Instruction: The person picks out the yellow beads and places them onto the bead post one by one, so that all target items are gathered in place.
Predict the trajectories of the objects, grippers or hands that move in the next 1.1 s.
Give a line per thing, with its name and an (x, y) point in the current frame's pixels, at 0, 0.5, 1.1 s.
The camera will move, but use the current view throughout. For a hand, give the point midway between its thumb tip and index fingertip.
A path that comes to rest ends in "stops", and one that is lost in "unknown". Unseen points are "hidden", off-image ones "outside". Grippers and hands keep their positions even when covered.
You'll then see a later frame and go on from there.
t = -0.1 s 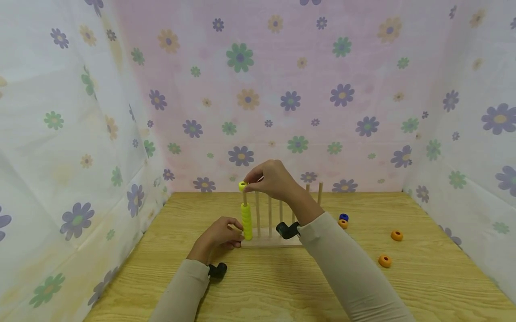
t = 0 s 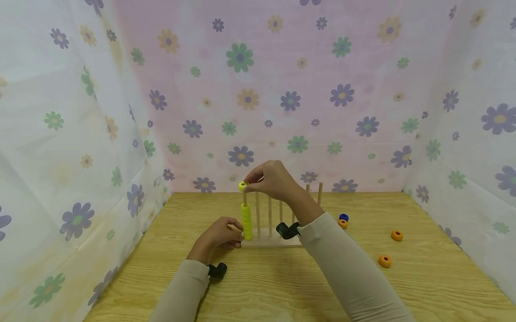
yellow bead: (243, 186) (242, 187) (245, 202)

